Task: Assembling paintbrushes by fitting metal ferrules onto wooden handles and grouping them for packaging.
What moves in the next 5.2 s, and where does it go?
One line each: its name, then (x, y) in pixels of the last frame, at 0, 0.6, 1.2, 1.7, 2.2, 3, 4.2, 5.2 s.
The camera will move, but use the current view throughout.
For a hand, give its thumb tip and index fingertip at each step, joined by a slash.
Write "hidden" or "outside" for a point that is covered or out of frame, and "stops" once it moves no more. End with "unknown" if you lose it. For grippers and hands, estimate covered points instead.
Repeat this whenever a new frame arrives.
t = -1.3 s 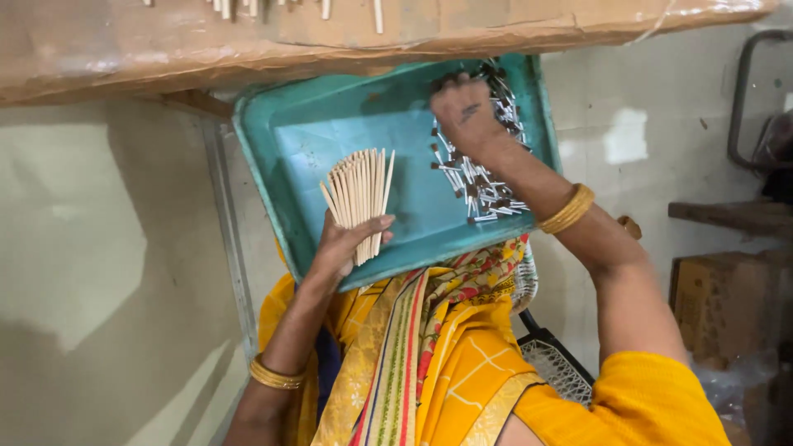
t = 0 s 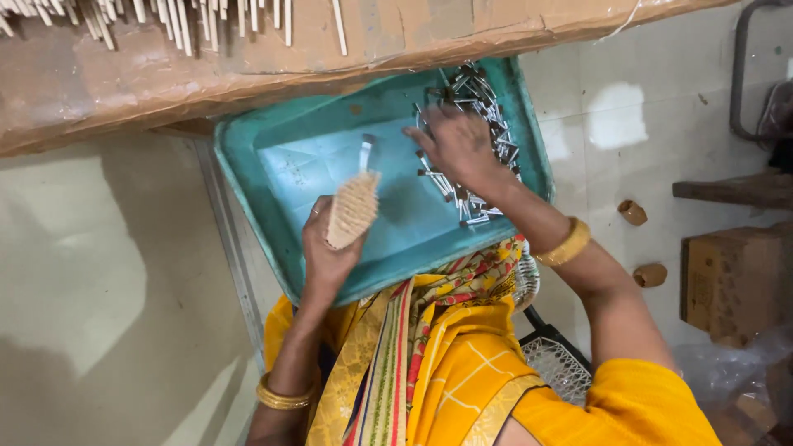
bundle of wooden handles: (352, 211) (326, 197) (323, 206) (301, 208) (325, 214) (322, 217) (328, 229) (339, 217)
wooden-handled paintbrush: hidden (366, 221) (386, 192) (353, 136) (313, 132) stops
wooden-handled paintbrush: hidden (363, 179) (369, 189) (336, 190) (365, 213) (378, 231) stops
left hand: (373, 229)/(363, 207) (361, 209)/(350, 187) (359, 216)/(357, 204) (341, 214)/(336, 199) (361, 229)/(363, 214) (354, 226)/(349, 221) (361, 242)/(352, 229) (371, 228)/(371, 219)
right hand: (412, 140)/(425, 134) (416, 130)/(421, 120) (394, 185)/(392, 180) (367, 207)/(366, 199) (414, 142)/(411, 146) (430, 139)/(428, 114) (439, 108)/(443, 111) (411, 157)/(413, 161)

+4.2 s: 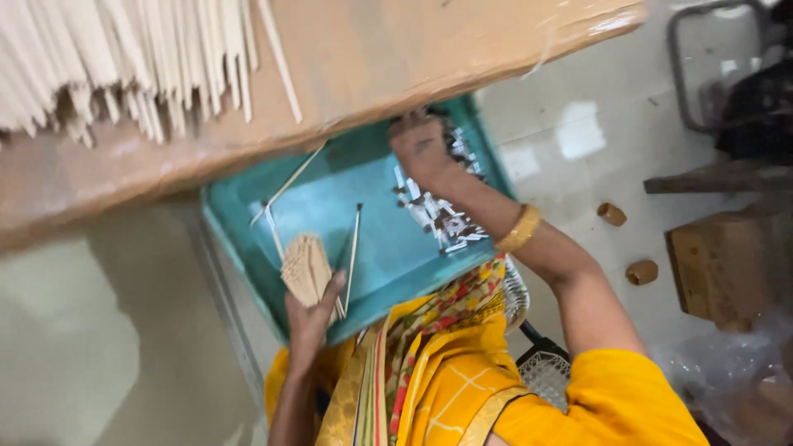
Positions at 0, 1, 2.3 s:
left hand: (342, 278)/(332, 267) (346, 264)/(346, 255) (346, 265)/(345, 256)
right hand: (399, 144)/(404, 146) (373, 193)/(376, 197) (373, 190)/(377, 192)

